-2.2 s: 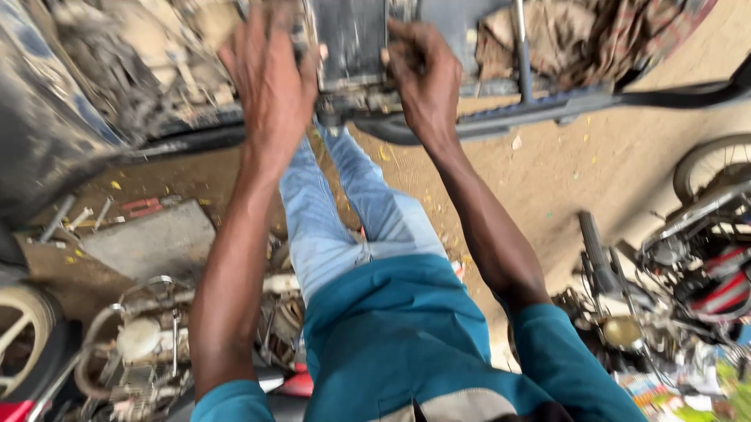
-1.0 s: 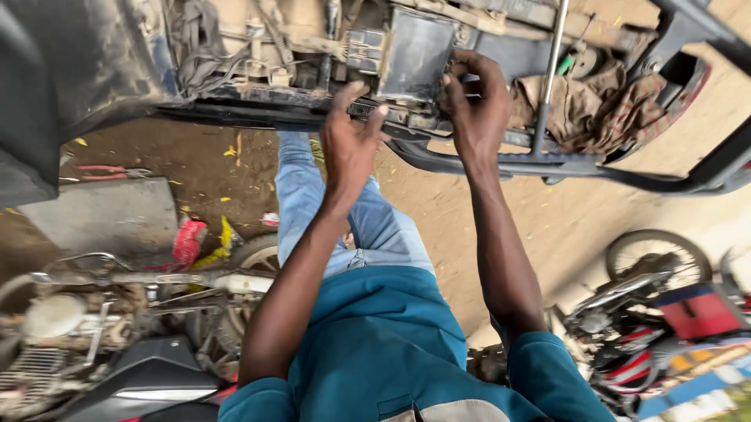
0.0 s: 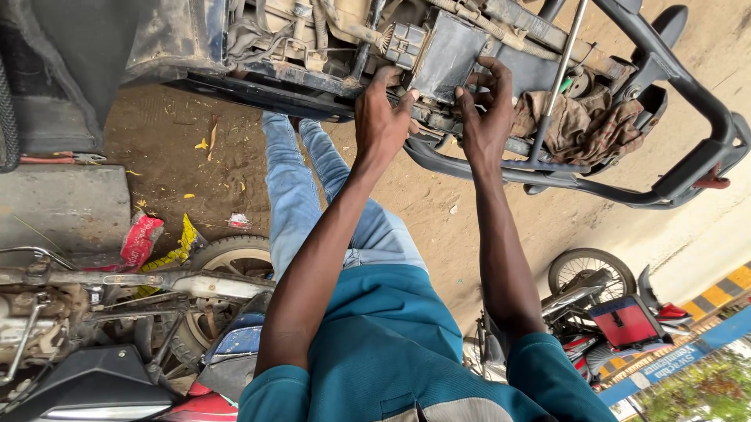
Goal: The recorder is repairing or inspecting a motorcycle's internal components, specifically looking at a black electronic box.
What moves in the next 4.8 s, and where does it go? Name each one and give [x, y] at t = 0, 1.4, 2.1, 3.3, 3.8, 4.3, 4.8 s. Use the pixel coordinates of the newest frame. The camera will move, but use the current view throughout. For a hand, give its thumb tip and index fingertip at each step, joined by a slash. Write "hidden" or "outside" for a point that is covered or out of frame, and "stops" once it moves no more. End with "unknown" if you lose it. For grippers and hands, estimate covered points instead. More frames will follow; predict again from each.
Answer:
brown checked rag: [581, 127] [581, 127] [581, 127] [585, 138] [655, 198] [577, 131] [501, 112]
dusty rubber strap: hidden hidden [460, 47] hidden [487, 63] hidden hidden
left hand: [410, 92]/[393, 68] [417, 76]/[406, 67] [420, 77]/[408, 68] [497, 52]/[519, 38] unknown
right hand: [457, 90]/[483, 61] outside/[526, 4] [446, 102]/[449, 85] [658, 150]/[676, 134] [716, 251]/[703, 245] [602, 127]/[626, 123] [501, 89]/[519, 48]

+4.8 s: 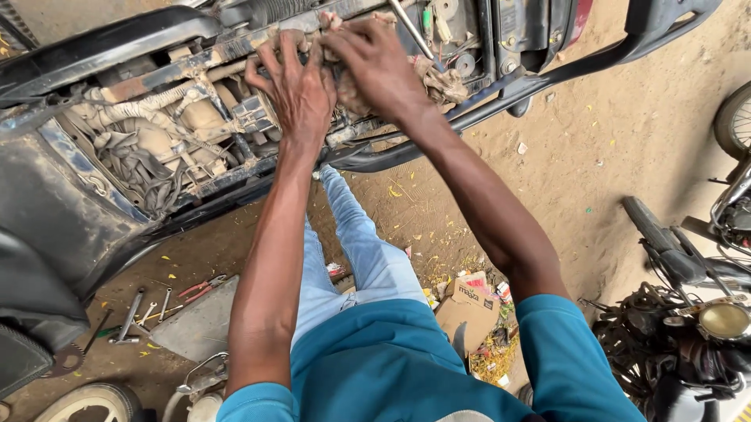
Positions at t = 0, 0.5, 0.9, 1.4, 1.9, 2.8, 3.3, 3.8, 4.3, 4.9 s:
brown checked rag: [393, 80] [383, 83] [371, 85] [372, 76] [366, 75] [357, 72] [383, 78] [389, 92] [395, 92] [380, 151]
left hand: [320, 69]/[317, 42] [317, 66]/[319, 40] [320, 67]/[315, 38] [322, 53]/[309, 27] [307, 35]/[319, 31] [313, 61]/[318, 42] [303, 53]/[305, 36] [313, 49]/[308, 39] [322, 51]/[310, 40] [349, 39]/[335, 28]
right hand: [365, 69]/[340, 30] [351, 45]/[338, 29] [352, 46]/[336, 9] [344, 37]/[343, 28] [345, 39]/[345, 26] [351, 39]/[333, 13] [341, 81]/[339, 65] [351, 101]/[334, 68] [332, 88]/[335, 49] [376, 142]/[368, 134]

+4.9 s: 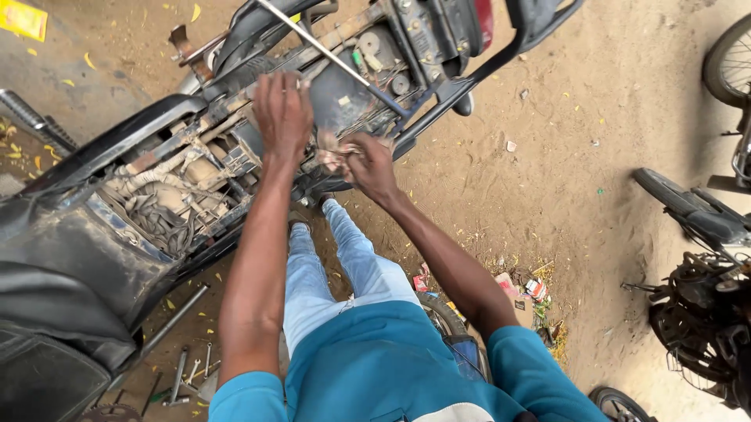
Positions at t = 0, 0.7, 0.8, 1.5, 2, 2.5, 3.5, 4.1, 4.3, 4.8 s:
brown checked rag: [338, 152] [443, 131] [432, 124] [415, 106] [427, 105] [438, 138] [402, 101] [450, 73] [434, 81] [326, 181]
T-handle socket wrench with blue grip: [326, 53] [299, 69] [288, 88] [279, 175] [268, 180] [274, 177] [265, 186] [256, 180] [257, 178] [234, 187]
left hand: [306, 85]/[294, 80] [328, 93]/[333, 97] [324, 109]/[330, 118] [312, 178]/[328, 195] [305, 183]/[318, 194] [309, 182]/[320, 193] [301, 187]/[313, 201] [295, 182]/[307, 193] [294, 180]/[306, 190] [252, 198]/[269, 186]
right hand: [349, 155]/[340, 150] [417, 91]/[413, 75] [406, 70]/[404, 46] [396, 63]/[396, 48] [420, 70]/[423, 56] [419, 106]/[417, 108] [399, 123]/[379, 112] [447, 90]/[433, 81] [409, 113]/[402, 107] [314, 175]/[298, 156]

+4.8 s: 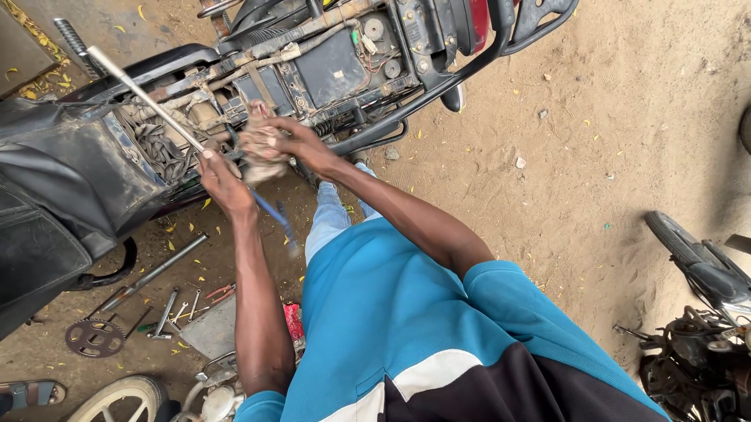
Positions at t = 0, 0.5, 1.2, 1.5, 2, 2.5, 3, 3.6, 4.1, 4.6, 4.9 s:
brown checked rag: [263, 147] [209, 145] [245, 120] [276, 77] [281, 82] stops
T-handle socket wrench with blue grip: [190, 138] [155, 163] [273, 90] [455, 67] [511, 105] [485, 60] [466, 41] [461, 42] [449, 44] [453, 36] [461, 46]
left hand: [211, 153]/[232, 148] [166, 165]/[184, 140] [235, 102]/[216, 100] [308, 108]/[288, 85] [369, 102]/[358, 83] [396, 82]/[392, 66] [399, 70]/[402, 56] [402, 69]/[401, 54] [404, 62]/[402, 52] stops
right hand: [271, 146]/[262, 128] [247, 169]/[251, 139] [339, 175]/[331, 171] [498, 149]/[474, 151] [562, 122]/[555, 108] [520, 76]/[516, 61] [493, 54]/[491, 37] [488, 51]/[489, 37] [470, 46]/[468, 35] [462, 44]/[476, 28] [473, 48]/[479, 37]

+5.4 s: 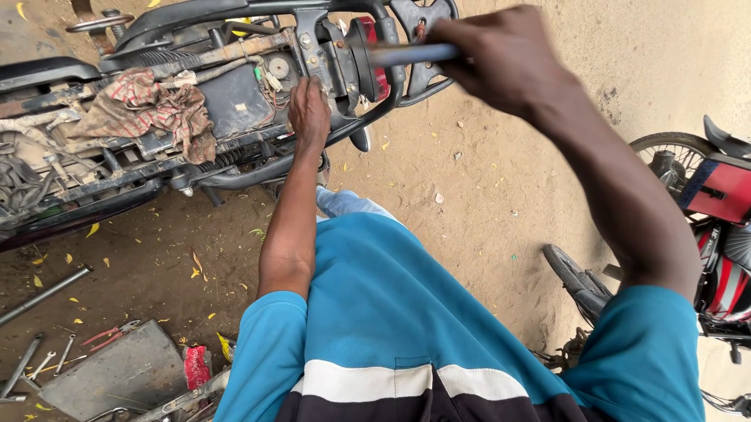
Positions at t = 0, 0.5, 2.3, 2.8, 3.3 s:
T-handle socket wrench with blue grip: [405, 55] [650, 67] hidden outside outside
left hand: [317, 95]/[315, 78] [307, 91]/[307, 73] [298, 137]/[287, 145] [287, 169]/[287, 187] [260, 217]/[259, 223]
right hand: [438, 60]/[438, 48] [691, 116]/[687, 113] unknown

